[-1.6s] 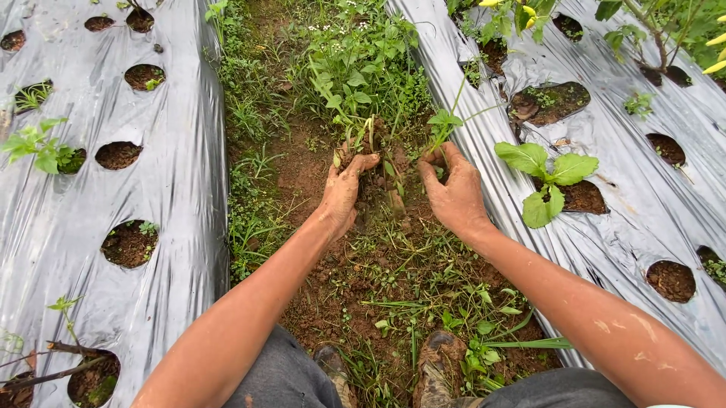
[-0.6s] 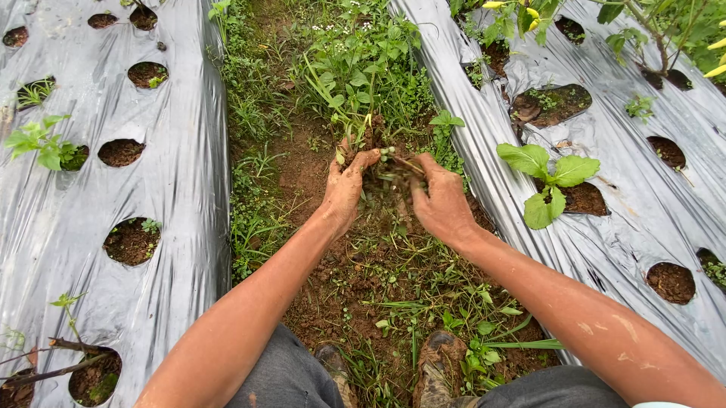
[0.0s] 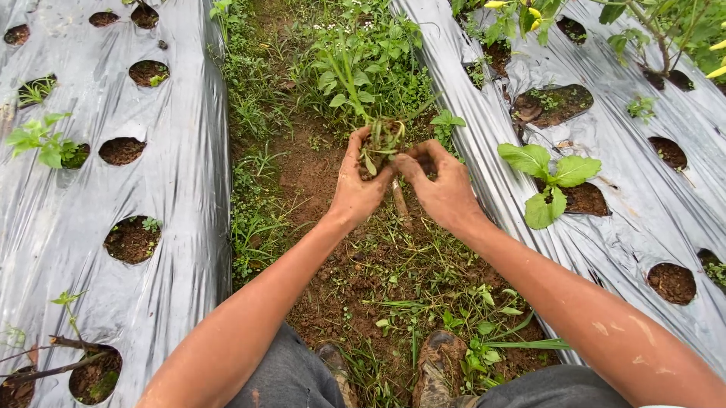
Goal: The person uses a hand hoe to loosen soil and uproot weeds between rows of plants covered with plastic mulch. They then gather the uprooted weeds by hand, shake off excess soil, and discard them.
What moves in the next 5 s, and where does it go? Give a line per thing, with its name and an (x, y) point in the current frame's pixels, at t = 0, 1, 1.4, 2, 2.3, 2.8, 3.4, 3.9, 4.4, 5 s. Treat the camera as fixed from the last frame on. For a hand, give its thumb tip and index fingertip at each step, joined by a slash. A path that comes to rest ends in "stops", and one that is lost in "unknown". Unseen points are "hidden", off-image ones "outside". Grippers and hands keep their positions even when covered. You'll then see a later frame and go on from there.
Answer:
hand hoe with wooden handle: (397, 190) (397, 190) (397, 190) (397, 190) (397, 190) (397, 190) (397, 190) (397, 190) (377, 155) (290, 172)
weed clump with soil-covered roots: (380, 142) (396, 146) (388, 154) (357, 158) (381, 167) (396, 171) (458, 198) hidden hidden hidden
left hand: (397, 167)/(377, 128) (395, 156)/(390, 145) (384, 155)/(378, 145) (374, 153)/(366, 146) (399, 159)/(392, 149) (408, 180)/(392, 152) (396, 195)/(390, 164) (308, 193)/(312, 174) (275, 242)/(278, 226) (275, 287)/(268, 262)
right hand: (402, 160)/(407, 163) (408, 159)/(412, 136) (408, 171)/(406, 153) (443, 228)/(441, 206) (408, 219)/(401, 176) (432, 195)/(423, 165) (472, 212)/(472, 187) (444, 219)/(444, 205) (395, 210)/(409, 205) (297, 229)/(297, 229)

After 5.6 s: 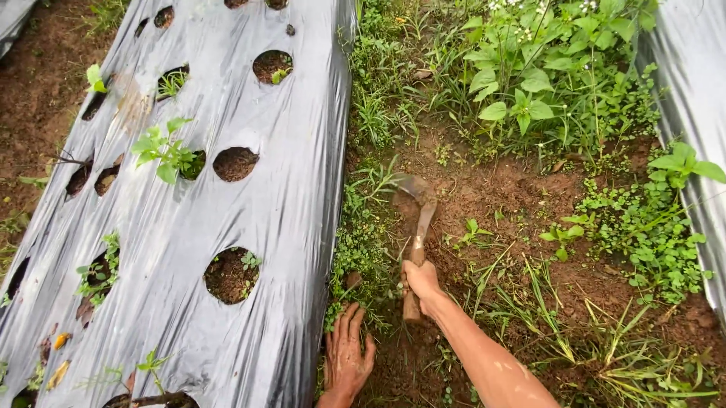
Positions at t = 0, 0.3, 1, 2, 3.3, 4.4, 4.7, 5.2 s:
hand hoe with wooden handle: (420, 238) (421, 247) (407, 237) (399, 266) (408, 287) (412, 318) (423, 320) (423, 288)
tuft of fine grassy weeds: (361, 247) (361, 247) (361, 247) (361, 247) (361, 247) (361, 247) (382, 250) (379, 268)
left hand: (367, 333)/(364, 304) (367, 330)/(364, 302) (367, 333)/(363, 303) (367, 332)/(362, 304) (365, 335)/(361, 305) (376, 329)/(359, 294) (376, 284)/(361, 247) (379, 300)/(379, 301)
right hand: (404, 270)/(401, 273) (408, 276)/(406, 277) (402, 264)/(403, 268) (405, 306)/(405, 304) (408, 325)/(408, 325) (414, 355)/(413, 347) (421, 347)/(423, 345) (413, 321)/(416, 321)

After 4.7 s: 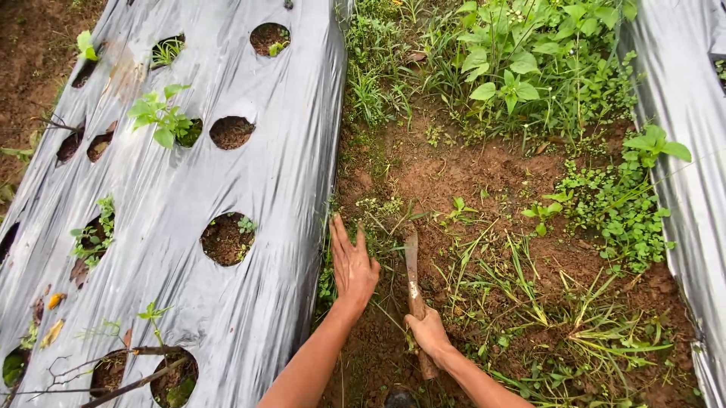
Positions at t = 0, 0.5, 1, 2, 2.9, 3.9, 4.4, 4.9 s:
hand hoe with wooden handle: (413, 286) (411, 254) (405, 280) (412, 326) (419, 283) (443, 290) (447, 286) (441, 314)
tuft of fine grassy weeds: (374, 227) (372, 247) (364, 275) (364, 296) (381, 296) (393, 294) (393, 293) (386, 298)
left hand: (368, 257)/(356, 219) (370, 275)/(370, 277) (342, 334)/(345, 296) (353, 334)/(350, 308) (337, 339)/(354, 313) (357, 335)/(368, 310) (362, 318)/(373, 312) (356, 322)/(366, 320)
right hand: (409, 320)/(411, 317) (403, 293)/(405, 294) (401, 321)/(398, 318) (426, 364)/(421, 356) (421, 326)/(418, 326) (452, 335)/(455, 338) (448, 335)/(447, 340) (458, 358)/(456, 353)

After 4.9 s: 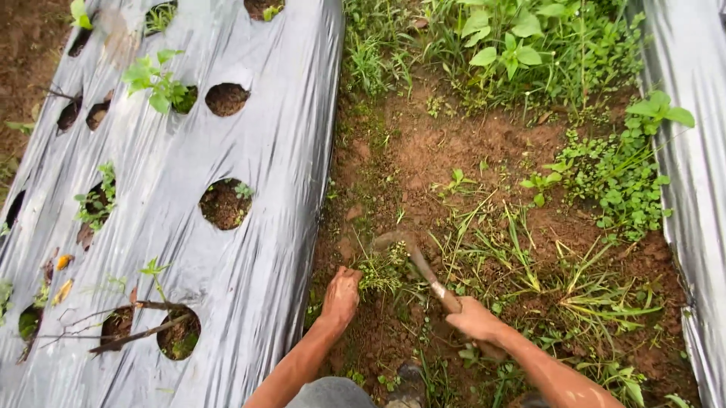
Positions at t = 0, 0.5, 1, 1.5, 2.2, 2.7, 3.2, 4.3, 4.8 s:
hand hoe with wooden handle: (436, 286) (452, 276) (446, 244) (495, 282) (526, 253) (516, 249) stops
tuft of fine grassy weeds: (381, 270) (358, 307) (358, 305) (402, 272) (477, 296) hidden hidden hidden hidden
bunch of small leafy weeds: (617, 181) (617, 181) (617, 181) (617, 181) (617, 181) (617, 181) (596, 173) (550, 174) (547, 189)
left hand: (351, 291)/(361, 289) (329, 315)/(338, 298) (317, 315)/(341, 294) (397, 289)/(385, 257) (506, 278)/(502, 253) (637, 240)/(636, 206) (584, 193)/(584, 184) (536, 186)/(533, 187) (535, 208)/(530, 206)
right hand: (449, 325)/(447, 320) (467, 307)/(468, 305) (443, 289)/(444, 283) (503, 321)/(503, 315) (513, 278)/(526, 274) (589, 268)/(597, 255) (578, 265)/(582, 256) (619, 184)/(616, 165) (577, 205)/(593, 176)

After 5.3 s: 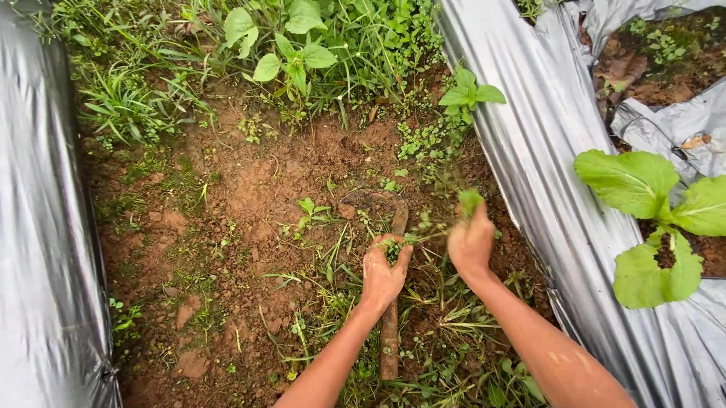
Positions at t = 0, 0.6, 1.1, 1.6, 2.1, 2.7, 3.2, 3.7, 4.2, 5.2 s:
bunch of small leafy weeds: (425, 229) (418, 245) (396, 243) (428, 256) outside outside outside outside outside outside
left hand: (408, 249)/(408, 245) (408, 270)/(406, 257) (402, 258)/(401, 248) (437, 266)/(428, 252) outside outside outside outside outside outside
right hand: (465, 219)/(459, 196) (452, 231)/(447, 248) (459, 197)/(440, 184) (443, 308)/(439, 263) unknown

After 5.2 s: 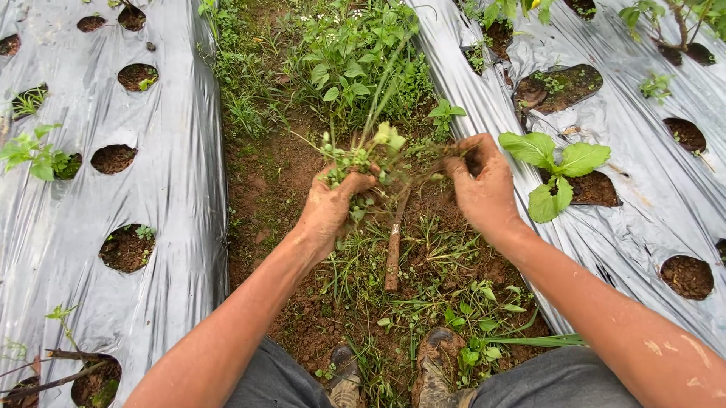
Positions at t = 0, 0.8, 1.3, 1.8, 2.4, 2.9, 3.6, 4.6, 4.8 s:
bunch of small leafy weeds: (361, 161) (358, 153) (367, 152) (332, 142) (348, 143) (354, 144) (362, 135) (333, 143) (335, 139)
left hand: (371, 189)/(363, 171) (364, 150)/(370, 146) (392, 172)/(376, 150) (343, 159)/(335, 153) (371, 178)/(370, 160) (369, 172)/(369, 152) (361, 177)/(366, 158) (343, 156)/(350, 136) (340, 156)/(346, 136)
right hand: (449, 163)/(449, 158) (365, 181)/(377, 158) (381, 171)/(378, 165) (441, 217)/(434, 208) (382, 177)/(381, 165) (408, 156)/(406, 154) (390, 166)/(387, 164) (434, 218)/(428, 206) (392, 201)/(397, 174)

